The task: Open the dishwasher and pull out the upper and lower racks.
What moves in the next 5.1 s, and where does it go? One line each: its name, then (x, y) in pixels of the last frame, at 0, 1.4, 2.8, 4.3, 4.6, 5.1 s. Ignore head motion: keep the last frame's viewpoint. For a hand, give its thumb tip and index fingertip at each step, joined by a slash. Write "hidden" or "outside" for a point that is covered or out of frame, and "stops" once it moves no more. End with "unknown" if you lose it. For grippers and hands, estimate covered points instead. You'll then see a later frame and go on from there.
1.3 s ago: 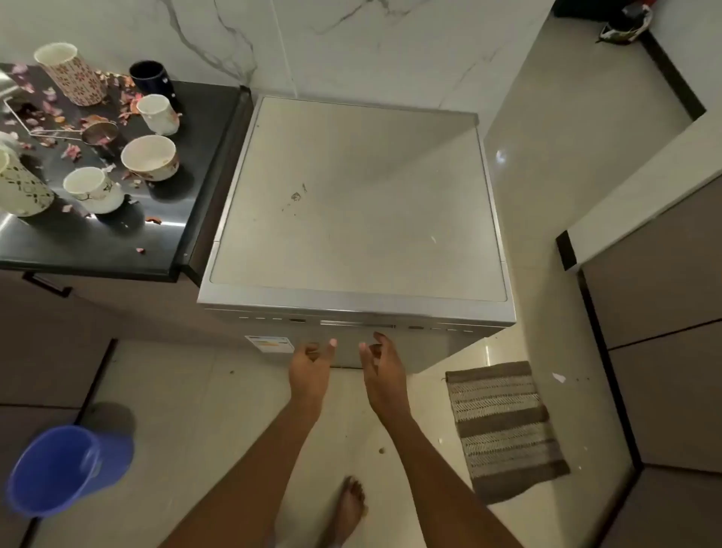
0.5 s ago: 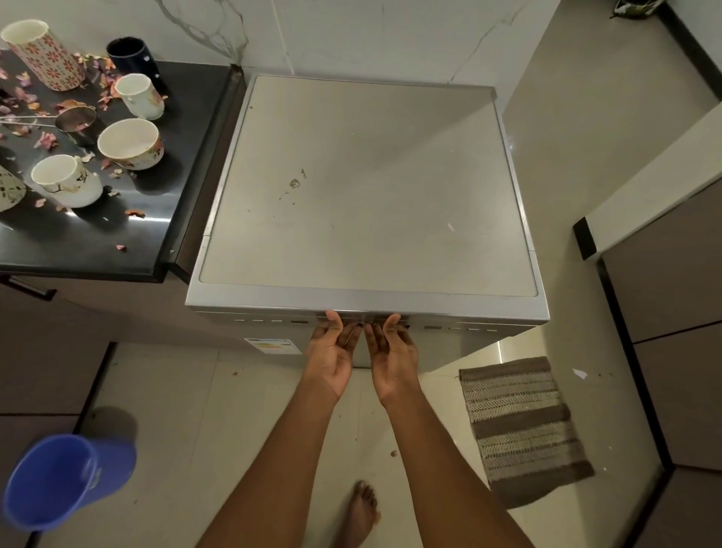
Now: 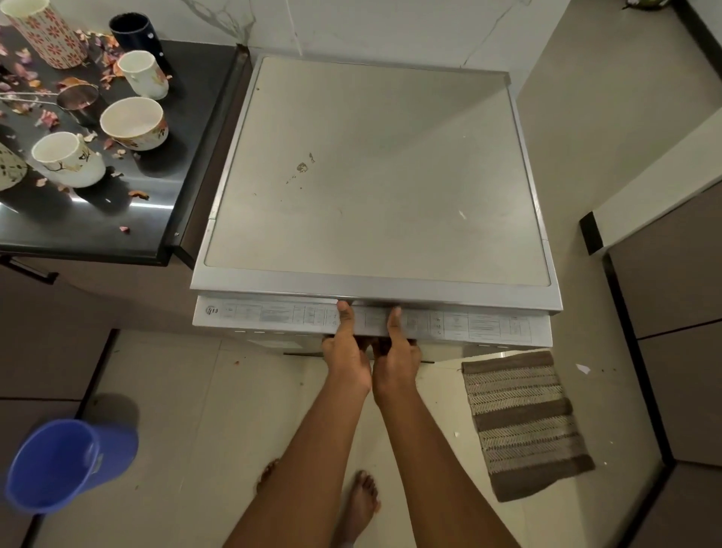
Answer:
silver dishwasher door: (370, 332) (351, 456) (353, 447) (357, 457) stops
left hand: (349, 303)/(355, 311) (338, 538)/(330, 530) outside (353, 528)/(341, 510) (360, 463)/(350, 442) (356, 386)/(350, 373)
right hand: (392, 313)/(389, 322) (376, 541)/(389, 542) outside (390, 541)/(390, 513) (390, 472)/(393, 441) (382, 393)/(388, 368)

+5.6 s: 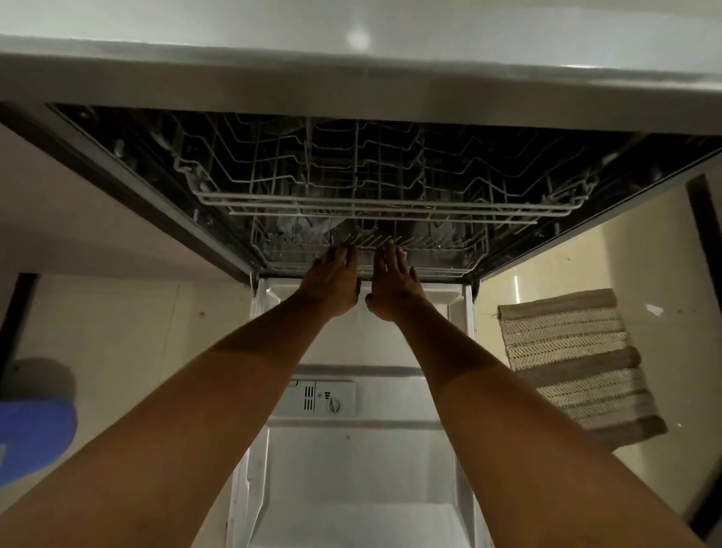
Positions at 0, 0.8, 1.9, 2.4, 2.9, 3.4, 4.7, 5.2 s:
lower wire dishwasher rack: (367, 243) (368, 264) (365, 361) (363, 376) (363, 402) stops
upper wire dishwasher rack: (378, 172) (378, 172) (378, 172) (378, 172) (378, 172) (383, 181) (381, 257) (382, 283)
left hand: (357, 283)/(350, 242) (368, 344)/(358, 295) outside/(348, 518) outside/(351, 541) (367, 455)/(356, 408) (342, 238)/(349, 168) (316, 439)/(338, 416) (317, 484)/(337, 460)
right hand: (372, 294)/(381, 245) (378, 351)/(387, 295) outside/(384, 502) outside/(383, 525) (410, 452)/(408, 384) (420, 245)/(429, 175) (457, 449)/(449, 428) (463, 493)/(460, 475)

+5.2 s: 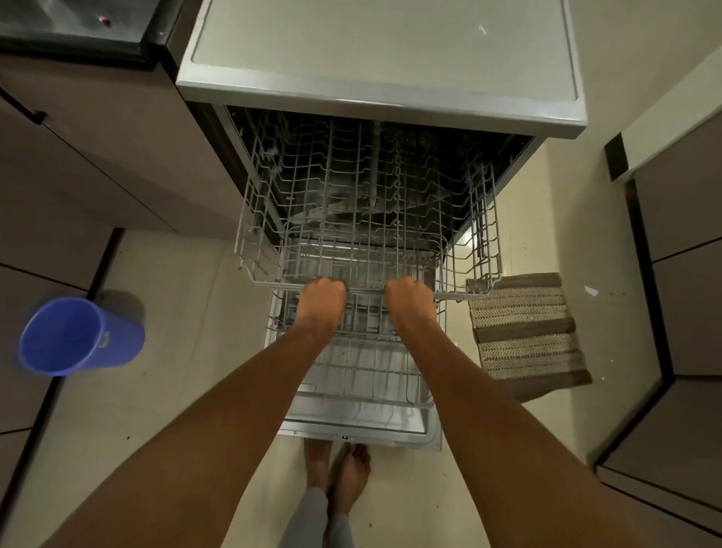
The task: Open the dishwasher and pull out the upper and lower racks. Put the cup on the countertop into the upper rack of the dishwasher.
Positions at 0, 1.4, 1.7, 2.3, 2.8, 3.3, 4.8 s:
upper wire dishwasher rack: (368, 215) (366, 246) (362, 266) (359, 276) (368, 257) stops
left hand: (326, 296)/(337, 291) (322, 361)/(326, 359) (314, 392)/(320, 389) (308, 402)/(311, 382) (95, 350)/(111, 348) outside outside
right hand: (396, 298)/(397, 294) (392, 364)/(389, 360) (392, 393)/(388, 387) (375, 412)/(374, 406) (274, 358)/(275, 344) outside outside

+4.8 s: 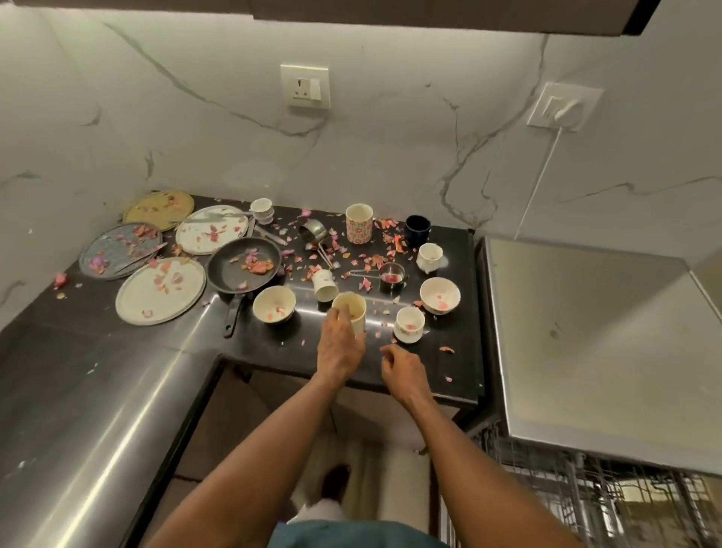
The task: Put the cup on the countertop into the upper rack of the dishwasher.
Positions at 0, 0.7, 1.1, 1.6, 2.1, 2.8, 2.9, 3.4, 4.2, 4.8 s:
tall cream speckled mug: (350, 312) (353, 304) (351, 289) (369, 274) (397, 288) (542, 422) (570, 457) outside outside outside
left hand: (364, 334)/(349, 307) (365, 298)/(344, 284) (350, 283)/(333, 278) (351, 302)/(364, 268) (378, 283)/(390, 286) (552, 403)/(538, 416) (577, 436)/(563, 446) outside outside outside
right hand: (384, 361)/(380, 355) (362, 311)/(358, 327) (360, 270)/(358, 283) (344, 280)/(378, 260) (373, 296)/(411, 273) (521, 421)/(568, 414) (550, 457)/(599, 452) outside outside outside

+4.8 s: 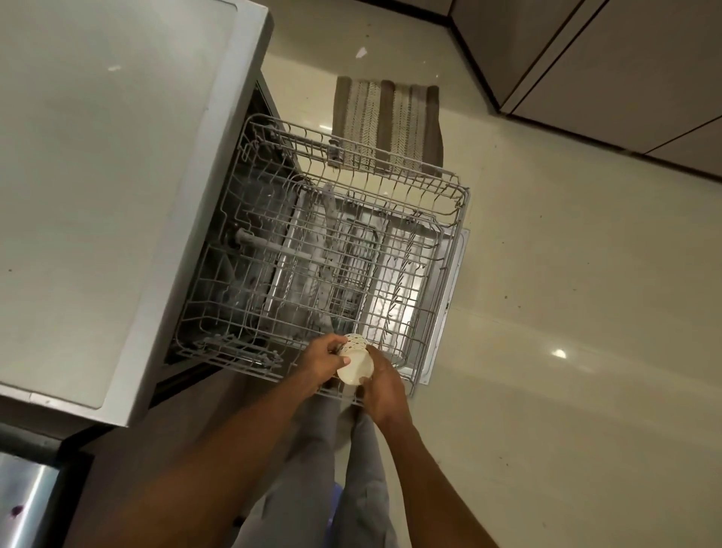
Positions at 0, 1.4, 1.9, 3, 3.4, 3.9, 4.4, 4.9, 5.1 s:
left hand: (347, 363)/(347, 342) (271, 393)/(281, 392) (73, 542)/(92, 543) outside outside outside outside outside outside
right hand: (359, 379)/(366, 345) (328, 372)/(328, 368) (133, 474)/(152, 457) outside outside outside outside outside outside

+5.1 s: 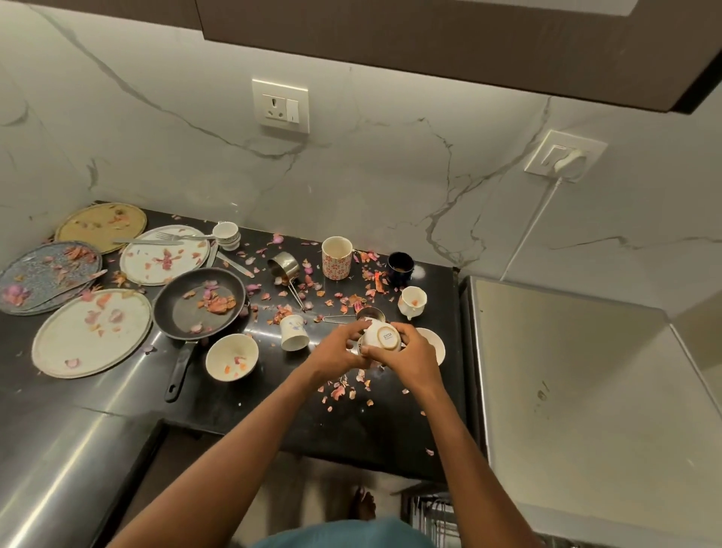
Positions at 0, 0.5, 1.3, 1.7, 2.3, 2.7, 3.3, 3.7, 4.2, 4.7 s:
white patterned teacup: (380, 338) (396, 420) outside outside outside outside outside outside outside outside
left hand: (370, 365)/(375, 325) (393, 414)/(390, 407) outside outside outside outside outside outside outside outside
right hand: (364, 353)/(387, 327) (379, 438)/(400, 407) outside outside outside outside outside outside outside outside

